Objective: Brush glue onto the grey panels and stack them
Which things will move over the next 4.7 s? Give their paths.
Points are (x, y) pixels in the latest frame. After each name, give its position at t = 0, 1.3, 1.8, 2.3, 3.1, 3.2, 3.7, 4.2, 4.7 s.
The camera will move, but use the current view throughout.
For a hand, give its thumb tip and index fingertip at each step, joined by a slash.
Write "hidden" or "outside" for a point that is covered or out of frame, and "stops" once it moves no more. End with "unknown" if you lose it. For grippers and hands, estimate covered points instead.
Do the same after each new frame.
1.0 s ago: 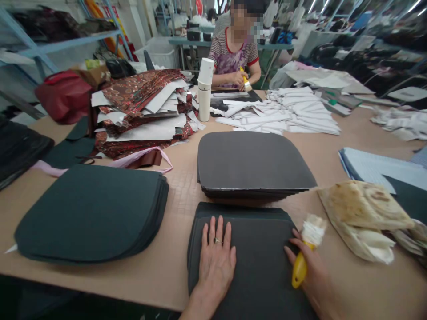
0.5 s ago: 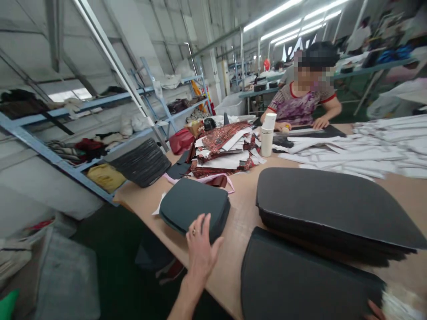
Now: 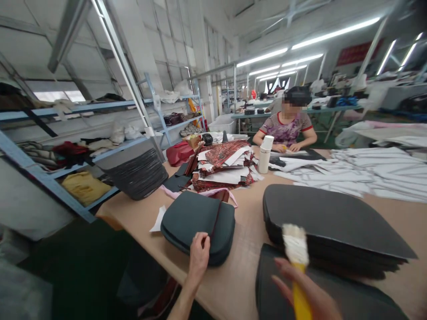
yellow-handled glue brush: hidden outside outside outside (283, 189) (282, 181) (283, 169) (296, 166) (390, 178)
dark green panel: (190, 218) (330, 318) outside (339, 296) stops
left hand: (206, 237)/(210, 239) (274, 292)/(264, 283) (280, 306)/(267, 307) (301, 272)/(301, 251) (342, 252)/(320, 219) (343, 252)/(320, 220) (342, 252)/(320, 221) (330, 255)/(318, 222) (324, 248)/(317, 220)

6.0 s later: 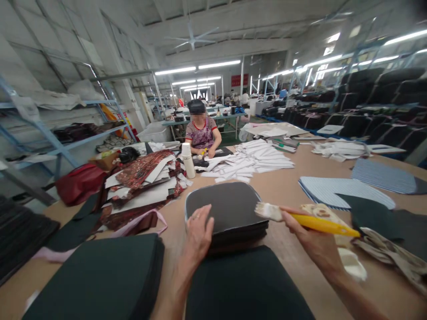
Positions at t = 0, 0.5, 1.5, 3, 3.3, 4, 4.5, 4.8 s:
yellow-handled glue brush: (304, 220) (213, 227) (327, 207) (283, 193) (346, 277) (337, 314) outside (331, 319)
grey panel: (225, 206) (225, 206) (225, 206) (216, 184) (238, 206) (252, 310) (252, 314) (250, 311)
left hand: (209, 222)/(210, 208) (181, 227)/(190, 213) (226, 230)/(226, 210) (157, 222)/(131, 200) (158, 277)/(150, 238) outside/(175, 307) outside/(172, 307) outside/(174, 301)
right hand: (281, 216)/(278, 211) (201, 228)/(203, 228) (304, 203)/(301, 205) (261, 198)/(265, 195) (300, 257)/(299, 235) outside/(311, 285) outside/(309, 295) outside/(308, 293)

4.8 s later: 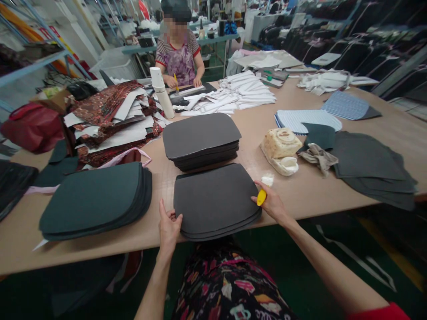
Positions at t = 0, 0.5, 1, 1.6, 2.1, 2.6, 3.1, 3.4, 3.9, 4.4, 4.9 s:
yellow-handled glue brush: (264, 191) (262, 191) (262, 193) (262, 191) (261, 191) (265, 191) (258, 199) stops
left hand: (182, 213)/(161, 200) (181, 212)/(161, 201) (181, 212)/(162, 199) (183, 211)/(182, 201) (183, 211)/(183, 202) (184, 214)/(185, 202) (182, 216)/(184, 205) (182, 217)/(183, 205) (183, 219)/(181, 205) (182, 221)/(173, 202) (183, 222)/(172, 201)
right hand: (253, 197)/(254, 182) (252, 198)/(253, 183) (252, 199)/(253, 184) (254, 198)/(252, 183) (257, 199)/(252, 183) (255, 200)/(252, 187) (246, 207)/(248, 198) (246, 209)/(250, 199) stops

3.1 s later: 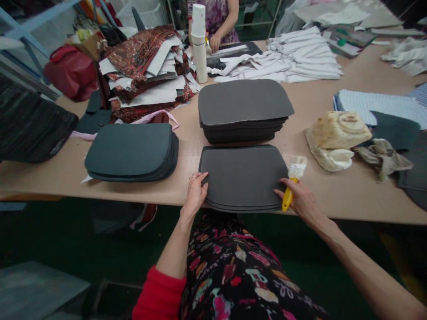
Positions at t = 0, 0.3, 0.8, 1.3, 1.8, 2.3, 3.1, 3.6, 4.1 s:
yellow-handled glue brush: (292, 185) (291, 185) (291, 185) (291, 184) (290, 185) (289, 185) (264, 172) (265, 175) (284, 174)
grey panel: (243, 177) (245, 177) (246, 177) (246, 177) (246, 177) (243, 180) (236, 183) stops
left hand: (206, 184)/(208, 173) (205, 184)/(207, 174) (206, 186)/(206, 174) (205, 188)/(197, 169) (206, 189)/(197, 168) (201, 187)/(198, 169) (247, 176)/(247, 161) (231, 170)/(225, 154) (230, 163)/(232, 151)
right hand: (277, 189)/(278, 182) (275, 191)/(279, 183) (275, 193)/(280, 184) (274, 193)/(280, 183) (274, 193)/(280, 184) (274, 190)/(277, 184) (256, 172)/(253, 166) (255, 177)/(254, 170) (269, 172)/(269, 166)

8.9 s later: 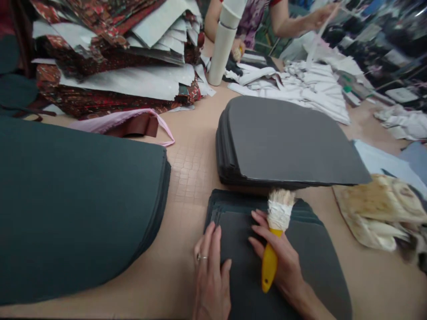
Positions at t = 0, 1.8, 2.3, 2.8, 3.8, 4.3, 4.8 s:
yellow-handled glue brush: (274, 240) outside (80, 224) outside (402, 278) outside (325, 129)
dark green panel: (70, 204) outside outside (213, 272) (259, 243) (267, 222) (267, 222)
left hand: (219, 258)/(218, 232) outside/(43, 309) unknown

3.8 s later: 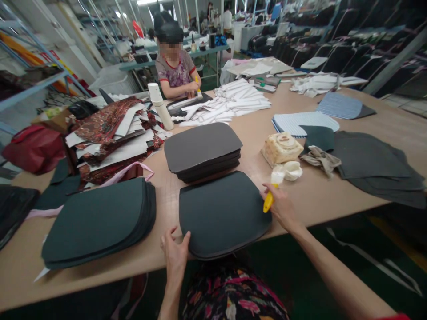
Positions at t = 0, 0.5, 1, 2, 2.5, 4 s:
yellow-handled glue brush: (272, 190) (228, 131) (170, 154) (175, 118) (182, 116) (253, 140)
dark green panel: (223, 213) (227, 199) stops
left hand: (186, 233)/(178, 229) (212, 171)/(209, 159) (207, 168)/(209, 166) (204, 162)/(205, 158) (209, 166)/(206, 157) (197, 164)/(205, 154)
right hand: (264, 195)/(263, 188) (214, 131)/(212, 133) (161, 160)/(165, 163) (166, 122)/(170, 123) (178, 118)/(179, 120) (243, 138)/(242, 139)

